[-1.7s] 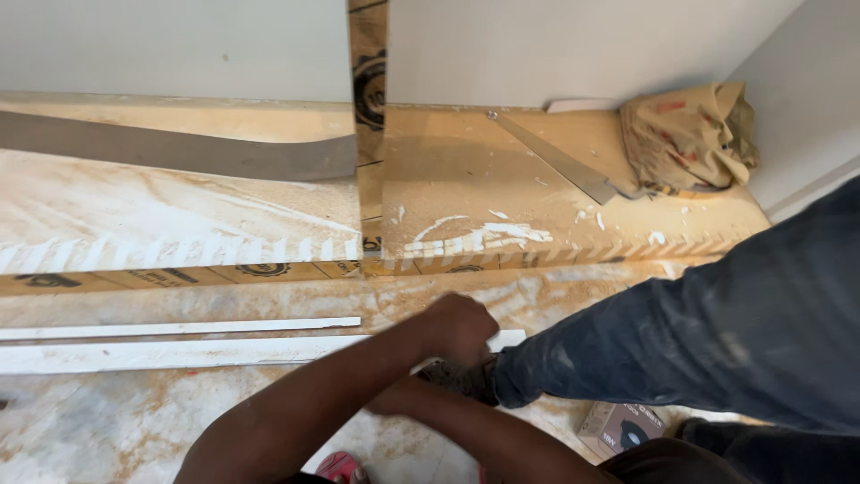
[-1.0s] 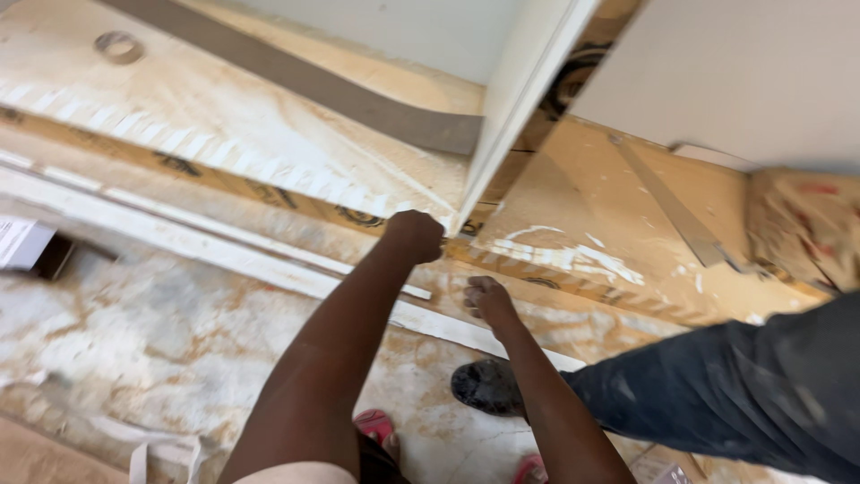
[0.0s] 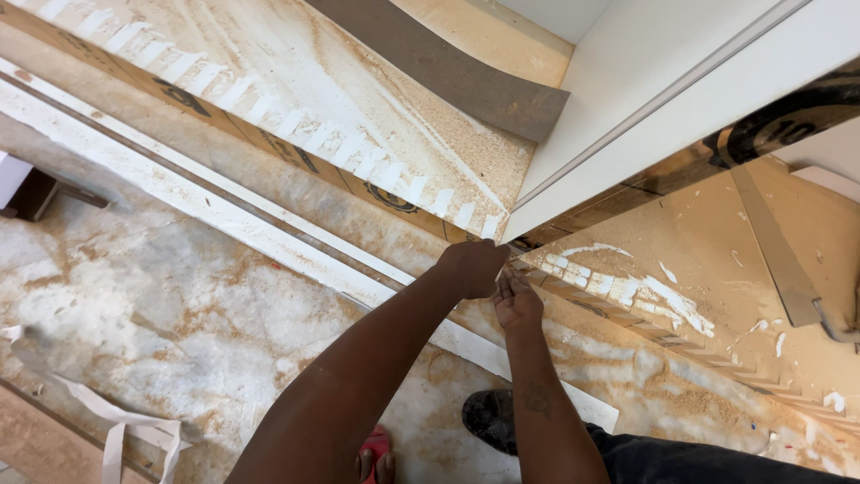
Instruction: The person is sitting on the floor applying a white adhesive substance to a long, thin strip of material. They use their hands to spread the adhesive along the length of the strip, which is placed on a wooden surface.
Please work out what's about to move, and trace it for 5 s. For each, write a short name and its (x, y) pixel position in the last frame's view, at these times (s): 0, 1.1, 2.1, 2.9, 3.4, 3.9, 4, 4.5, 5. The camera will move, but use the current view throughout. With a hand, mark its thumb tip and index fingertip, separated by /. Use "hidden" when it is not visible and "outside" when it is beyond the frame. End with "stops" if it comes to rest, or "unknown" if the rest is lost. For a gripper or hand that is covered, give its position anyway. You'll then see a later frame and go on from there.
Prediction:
ball of white masking tape: hidden hidden hidden hidden hidden (500, 256) (494, 259) (505, 267) (517, 276)
short strip of masking tape: hidden (505, 271) (508, 267) (518, 263) (697, 179) (489, 304) (496, 303) (532, 284) (531, 281)
left hand: (489, 283)/(499, 257) (484, 303)/(489, 275) (490, 293)/(495, 268) (458, 291)/(465, 286) (467, 287)/(479, 278) (530, 232)/(511, 241) (533, 233)/(509, 249) (536, 286)/(517, 279) (540, 260)/(533, 260)
right hand: (515, 277)/(510, 267) (519, 273)/(514, 270) (526, 268)/(520, 269) (530, 267)/(525, 268) (698, 227)/(684, 229) (508, 314)/(519, 318) (516, 310)/(527, 315) (524, 297)/(525, 299) (546, 286)/(537, 296)

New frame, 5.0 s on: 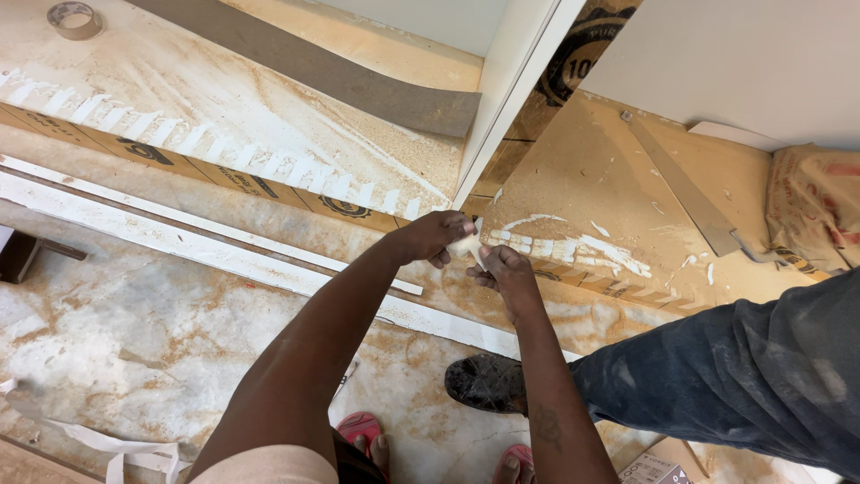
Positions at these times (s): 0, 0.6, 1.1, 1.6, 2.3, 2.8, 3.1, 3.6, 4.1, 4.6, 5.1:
ball of white masking tape: (460, 246) (466, 238) (492, 230) (490, 241) (446, 259) (457, 260) (472, 265) (467, 278) (468, 276) (813, 287) (532, 250)
short strip of masking tape: hidden hidden hidden hidden (478, 259) (482, 264) (492, 271) (489, 271) (493, 270) hidden hidden
left hand: (473, 225)/(472, 232) (467, 210)/(471, 221) (491, 190)/(493, 203) (499, 202)/(500, 224) (461, 270)/(452, 257) (472, 268)/(466, 254) (488, 255)/(480, 264) (488, 285)/(476, 280) (487, 285)/(476, 275) (792, 317)/outside (543, 265)/(543, 244)
right hand: (484, 248)/(480, 260) (477, 243)/(479, 241) (489, 240)/(497, 209) (496, 228)/(498, 228) (483, 276)/(472, 274) (488, 271)/(482, 274) (498, 280)/(491, 292) (492, 278)/(496, 280) (496, 276)/(493, 277) (481, 268)/(479, 270) (491, 266)/(490, 277)

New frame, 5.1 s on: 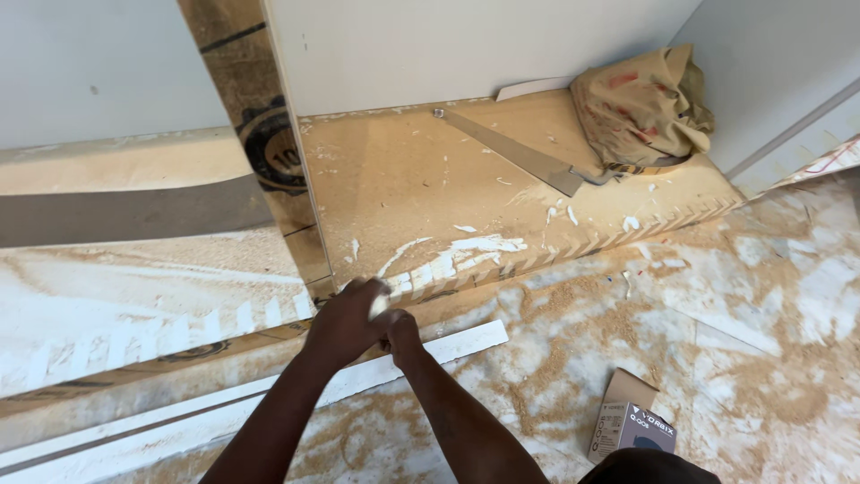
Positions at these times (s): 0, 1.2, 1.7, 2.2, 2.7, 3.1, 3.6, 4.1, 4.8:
ball of white masking tape: (379, 305) (331, 333) (321, 318) (312, 311) (331, 302) (330, 299) (350, 297) (319, 316) (328, 323)
short strip of masking tape: hidden (394, 165) (340, 312) (335, 314) hidden hidden hidden hidden hidden
left hand: (396, 315)/(387, 291) (338, 342)/(341, 320) (342, 339)/(333, 293) (314, 304)/(315, 287) (314, 284)/(334, 283) (309, 279)/(320, 282) (337, 282)/(351, 275) (351, 308)/(338, 321) (347, 320)/(339, 307)
right hand: (374, 309)/(378, 319) (415, 191)/(412, 200) (357, 307)/(370, 313) (354, 318)/(368, 320) (350, 310)/(355, 294) (340, 317)/(341, 282) (352, 297)/(358, 279) (409, 290)/(402, 288) (394, 319)/(389, 313)

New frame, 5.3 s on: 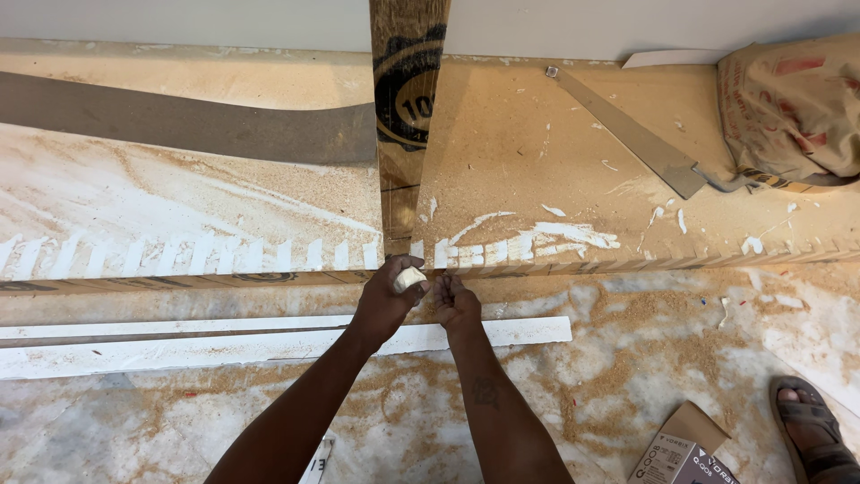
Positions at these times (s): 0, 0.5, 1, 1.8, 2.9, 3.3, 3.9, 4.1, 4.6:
ball of white masking tape: (410, 280) (423, 287) (436, 294) (420, 284) (427, 275) (429, 271) (437, 273) (434, 274) (431, 277)
left hand: (428, 285)/(421, 265) (421, 294)/(426, 250) (447, 307)/(446, 276) (428, 304)/(408, 285) (460, 324)/(486, 288) (435, 285)/(432, 256) (446, 287)/(440, 258) (444, 289)/(437, 261) (440, 292)/(434, 263)
right hand: (457, 280)/(451, 275) (472, 270)/(473, 266) (473, 237)/(472, 241) (405, 304)/(418, 277) (461, 248)/(475, 242) (469, 277)/(462, 277) (457, 271)/(449, 272) (461, 268)/(453, 275) (469, 270)/(458, 272)

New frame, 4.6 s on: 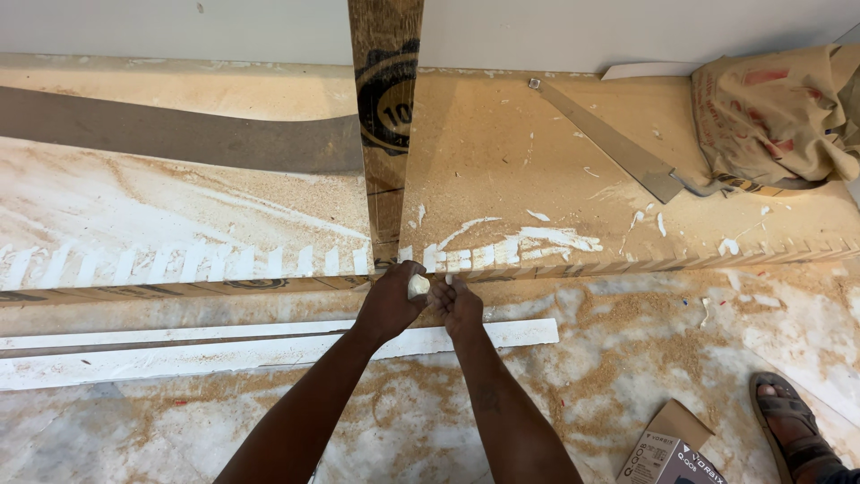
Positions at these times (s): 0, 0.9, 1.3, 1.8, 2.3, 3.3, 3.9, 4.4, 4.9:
ball of white masking tape: (418, 285) (413, 282) (404, 282) (416, 268) (426, 256) (442, 247) (438, 265) (473, 305) hidden
short strip of masking tape: (443, 265) (451, 268) (478, 167) (417, 284) hidden hidden hidden hidden hidden
left hand: (428, 300)/(421, 272) (423, 296)/(419, 270) (415, 296)/(414, 266) (433, 295)/(426, 240) (409, 238)/(423, 235) (419, 224)/(428, 227) (447, 261)/(448, 258) (489, 315)/(486, 294) (559, 312)/(581, 288)
right hand: (458, 279)/(447, 281) (463, 269)/(459, 274) (509, 173)/(497, 183) (445, 256)/(455, 265) (443, 257)/(442, 266) (432, 263)/(455, 240) (462, 270)/(461, 257) (527, 328)/(518, 320) (664, 388)/(655, 352)

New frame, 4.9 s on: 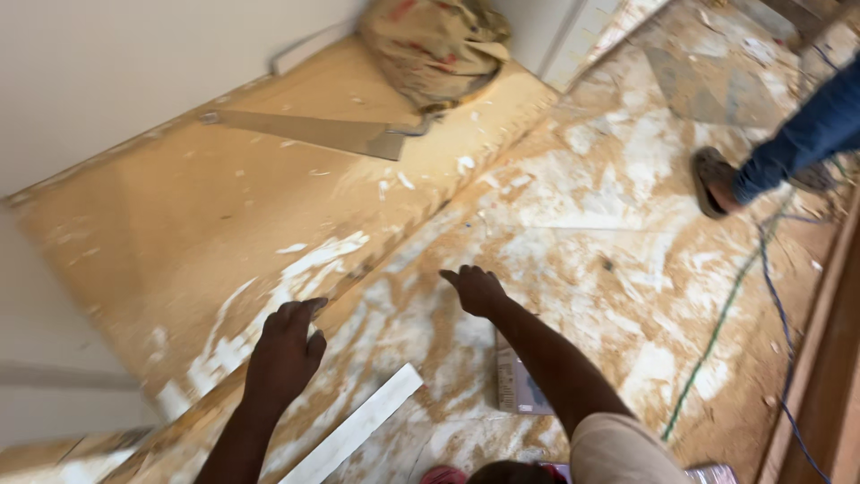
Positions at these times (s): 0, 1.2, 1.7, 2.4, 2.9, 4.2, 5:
ball of white masking tape: hidden (438, 297) (432, 294) (428, 300) (430, 299) (202, 360) (200, 392)
left hand: (320, 338)/(321, 303) (441, 305)/(446, 265) (438, 304)/(440, 266) (433, 309)/(436, 271) (435, 308)/(439, 272) (221, 361)/(197, 340) (217, 387)/(200, 373)
right hand: (467, 291)/(444, 269) (522, 310)/(508, 290) (526, 300)/(518, 287) (499, 278)/(488, 254) (513, 295)/(503, 279) (321, 310)/(319, 306) (270, 374)/(271, 363)

